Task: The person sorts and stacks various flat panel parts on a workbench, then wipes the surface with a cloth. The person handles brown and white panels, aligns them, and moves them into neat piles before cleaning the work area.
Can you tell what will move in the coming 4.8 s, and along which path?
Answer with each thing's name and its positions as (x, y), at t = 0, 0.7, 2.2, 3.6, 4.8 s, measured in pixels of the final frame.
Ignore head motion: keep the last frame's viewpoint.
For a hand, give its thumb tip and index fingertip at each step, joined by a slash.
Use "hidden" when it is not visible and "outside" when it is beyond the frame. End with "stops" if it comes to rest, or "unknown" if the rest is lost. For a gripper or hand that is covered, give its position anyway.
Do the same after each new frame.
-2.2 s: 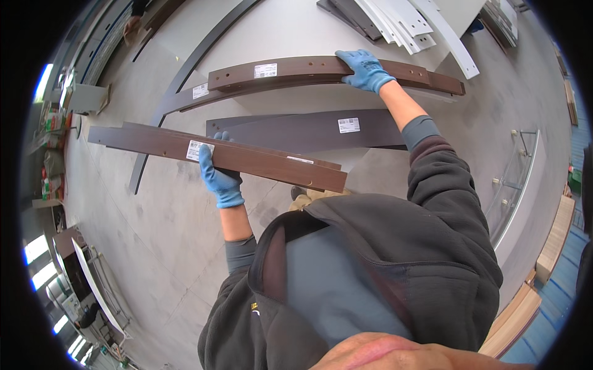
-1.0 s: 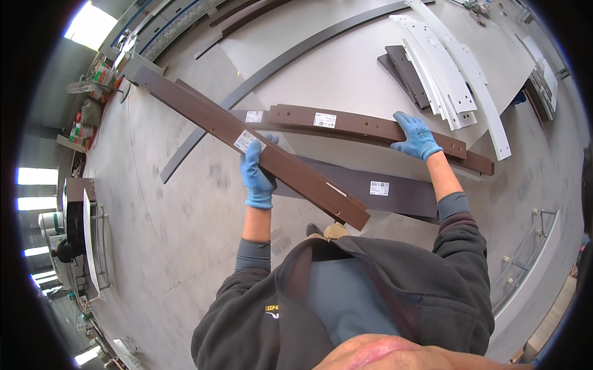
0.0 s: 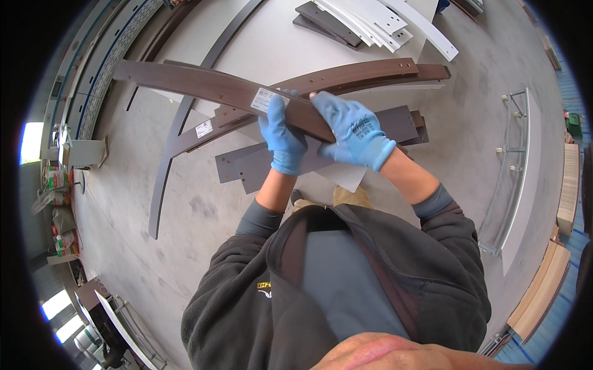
bundle of brown wood-grain panels: (259, 98) (328, 81) (307, 90) (330, 96) (319, 89)
stack of long brown drilled panels: (338, 80) (338, 80) (287, 108) (363, 93) (336, 102)
left hand: (274, 99)/(278, 92) (335, 69)/(342, 76) (298, 96)/(299, 96) (290, 96)/(293, 91) (292, 77)/(299, 72)
right hand: (323, 147)/(317, 96) (378, 75)/(355, 53) (313, 79)/(315, 88) (382, 76)/(385, 82) (406, 96)/(413, 104)

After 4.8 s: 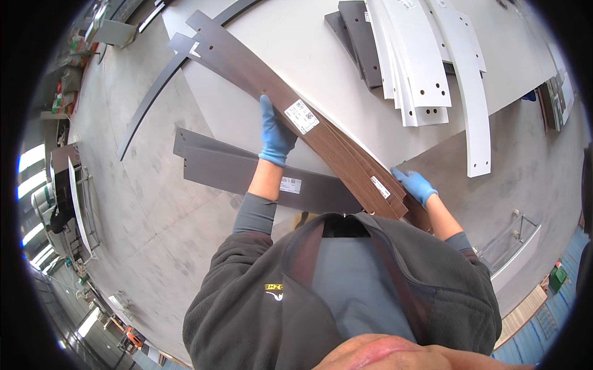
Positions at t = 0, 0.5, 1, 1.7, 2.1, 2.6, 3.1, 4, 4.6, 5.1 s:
bundle of brown wood-grain panels: (296, 116) (330, 105) (336, 111) (332, 118) (336, 115) (343, 114) (349, 152) (451, 224) (497, 189) (518, 128)
left hand: (260, 99)/(284, 86) (299, 74)/(321, 68) (292, 83)/(319, 86) (301, 93)/(322, 93) (307, 88)/(323, 87) (314, 81)/(331, 80) (321, 120)/(338, 117) (449, 212)/(454, 205) (501, 169)/(497, 176) (514, 111)/(512, 116)
right hand: (394, 171)/(401, 179) (399, 180)/(390, 187) (398, 176)/(390, 185) (401, 192)/(392, 193) (395, 194)/(391, 198) (395, 198)/(390, 200) (383, 234)/(379, 232) (421, 282)/(413, 279) (461, 258)/(453, 256) (512, 201)/(506, 201)

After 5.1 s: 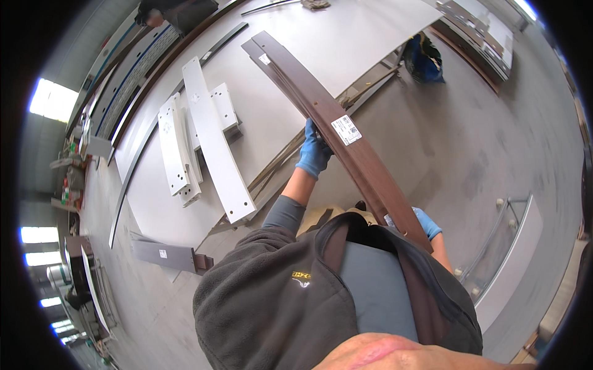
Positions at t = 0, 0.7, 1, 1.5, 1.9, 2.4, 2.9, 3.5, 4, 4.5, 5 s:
bundle of brown wood-grain panels: (338, 129) (312, 81) (305, 73) (302, 65) (302, 64) (304, 62) (305, 61) (292, 43) (290, 45) (274, 47) (274, 47)
long white panel: (211, 134) (211, 134) (211, 134) (211, 134) (211, 134) (211, 134) (211, 134) (211, 134) (207, 132) (210, 132) (206, 119)
left hand: (309, 120)/(330, 121) (283, 74)/(305, 76) (278, 69)/(296, 69) (283, 56)/(297, 61) (285, 61)/(296, 64) (284, 54)/(298, 61) (286, 56)/(298, 64) (286, 28)/(288, 32) (237, 143)/(205, 154) (233, 149)/(198, 158) (223, 148)/(191, 151)
right hand: (398, 214)/(393, 217) (390, 103)/(388, 108) (382, 75)/(381, 81) (367, 43)/(369, 47) (359, 33)/(361, 37) (363, 27)/(363, 31) outside (324, 26)/(307, 18) (323, 27)/(305, 15) (262, 35)/(248, 29) (212, 79)/(193, 74)

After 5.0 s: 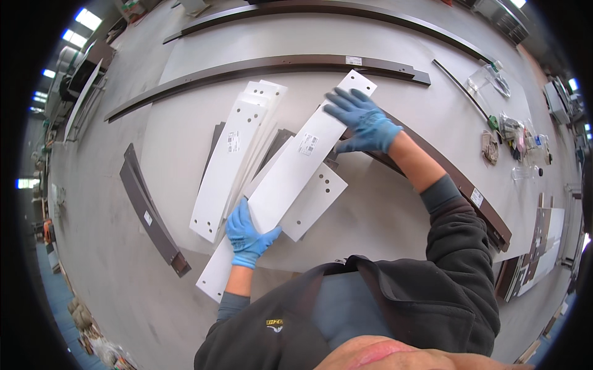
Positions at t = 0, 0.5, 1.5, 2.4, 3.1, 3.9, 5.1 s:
long white panel: (287, 174) (275, 130) (270, 68) (266, 77) (270, 71) (283, 62) (275, 57)
left hand: (276, 228)/(242, 200) (247, 194)/(212, 154) (231, 73)/(223, 63) (223, 88)/(224, 88) (215, 82)/(218, 83) (223, 72)/(224, 76) (244, 49)/(239, 46)
right hand: (339, 146)/(327, 106) (325, 109)/(293, 76) (304, 78)/(303, 63) (292, 84)/(299, 64) (307, 47)/(313, 34) (403, 44)/(407, 34) (417, 104)/(421, 96)

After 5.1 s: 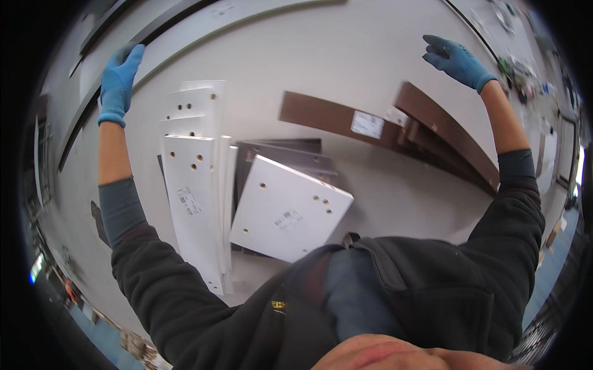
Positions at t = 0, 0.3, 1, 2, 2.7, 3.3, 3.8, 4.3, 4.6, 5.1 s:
bundle of brown wood-grain panels: (440, 139) (440, 139) (456, 156) (468, 166) (448, 154) (436, 159) (423, 178) (415, 173) (418, 164) (426, 161)
green tape measure: (503, 66) (503, 66) (503, 66) (503, 66) (503, 66) (503, 66) (493, 60) (500, 73) (493, 80) (487, 99)
left hand: (141, 49)/(137, 45) (330, 86)/(337, 41) (426, 146)/(448, 114) (422, 148)/(449, 91) (312, 128)/(331, 82) (313, 127)/(326, 93) (313, 134)/(315, 102) (312, 135)/(317, 99) (318, 136)/(323, 98) (312, 136)/(325, 96)
right hand: (426, 58)/(426, 41) (476, 149)/(483, 114) (483, 185)/(493, 162) (487, 194)/(511, 177) (494, 201)/(513, 192) (505, 86)/(516, 80) (488, 60)/(494, 53) (495, 72)/(497, 65) (491, 81)/(492, 72) (486, 106)/(487, 98)

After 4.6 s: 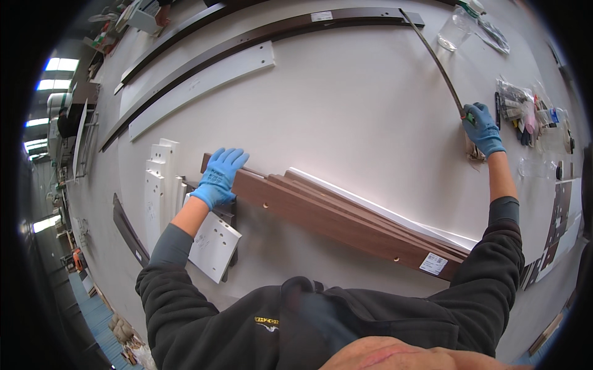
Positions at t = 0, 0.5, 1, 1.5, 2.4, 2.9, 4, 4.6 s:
bundle of brown wood-grain panels: (338, 222) (347, 219) (343, 219) (358, 222) (380, 220) (394, 229) (378, 236) (390, 207)
green tape measure: (470, 118) (444, 143) (444, 137) (442, 131) stops
left hand: (241, 186)/(246, 156) (238, 185)/(248, 155) (241, 182)/(249, 153) (242, 180)/(246, 160) (242, 179)/(248, 163) (261, 193)/(271, 170) (256, 208)/(269, 185) (258, 186)/(263, 170)
right hand: (468, 120)/(467, 108) (447, 153)/(442, 141) (442, 137)/(441, 125) (479, 217)/(490, 197) (464, 269)/(451, 250) (473, 272)/(459, 255) (488, 270)/(482, 247) (494, 249)/(487, 229)

